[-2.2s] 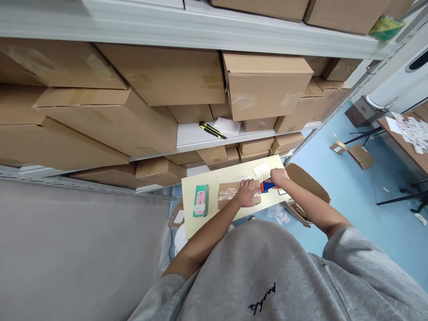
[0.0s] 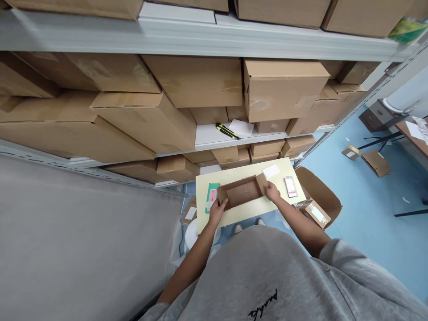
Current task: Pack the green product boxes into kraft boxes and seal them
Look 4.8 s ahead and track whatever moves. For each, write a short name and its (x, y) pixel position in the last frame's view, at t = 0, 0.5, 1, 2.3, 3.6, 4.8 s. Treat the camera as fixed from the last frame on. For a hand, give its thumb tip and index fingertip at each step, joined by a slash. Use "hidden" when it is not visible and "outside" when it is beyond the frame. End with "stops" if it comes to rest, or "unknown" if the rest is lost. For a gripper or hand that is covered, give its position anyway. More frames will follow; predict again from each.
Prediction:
right hand: (266, 187)/(263, 183) (259, 193)/(259, 179) (252, 201)/(256, 179) (241, 301)/(242, 307) unknown

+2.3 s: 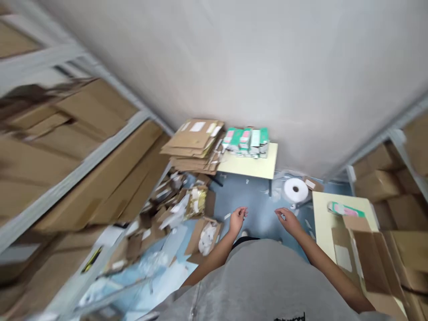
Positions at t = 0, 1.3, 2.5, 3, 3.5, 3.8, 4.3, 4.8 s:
large white foam wrap: (208, 237) (204, 236) (187, 241) (157, 246) (195, 202) (268, 214) (384, 248) (359, 258)
left hand: (245, 209)/(247, 211) (211, 237)/(201, 235) (191, 246)/(188, 245) (157, 250)/(155, 248) (191, 215)/(194, 196) (261, 213)/(272, 203) (357, 234)/(384, 246) (363, 252)/(371, 262)

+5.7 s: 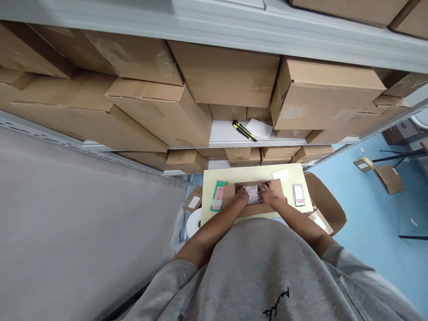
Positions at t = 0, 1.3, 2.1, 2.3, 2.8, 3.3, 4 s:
stack of green product boxes: (218, 195) (219, 192) (264, 185) (261, 186) (256, 192) stops
right hand: (259, 200)/(256, 195) (263, 207)/(256, 182) (262, 208)/(262, 191) (263, 208)/(263, 191) (264, 205)/(263, 184) (263, 205)/(262, 191) (261, 194)/(257, 190)

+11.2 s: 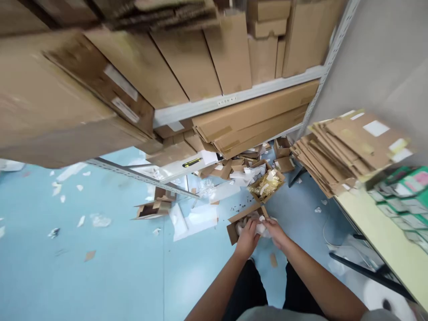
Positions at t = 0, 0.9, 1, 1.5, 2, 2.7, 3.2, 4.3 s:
left hand: (255, 233)/(262, 223) outside unknown

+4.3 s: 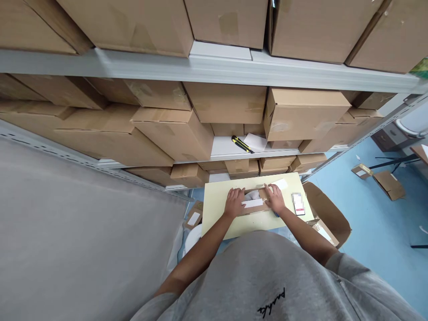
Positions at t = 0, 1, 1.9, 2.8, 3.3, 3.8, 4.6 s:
blue and orange tape dispenser: hidden (276, 205) (278, 202) (264, 190) (271, 188) (267, 192) (265, 192)
left hand: (245, 203)/(246, 190) (248, 204)/(251, 200) (247, 205)/(250, 201) (249, 188)/(249, 195) (227, 195)/(225, 200) (229, 202)/(228, 208) (236, 199)/(230, 191)
right hand: (267, 200)/(263, 186) (274, 195)/(271, 191) (279, 208)/(281, 204) (265, 200)/(264, 186) (268, 197)/(267, 185) (266, 200)/(265, 190) (264, 199)/(262, 190)

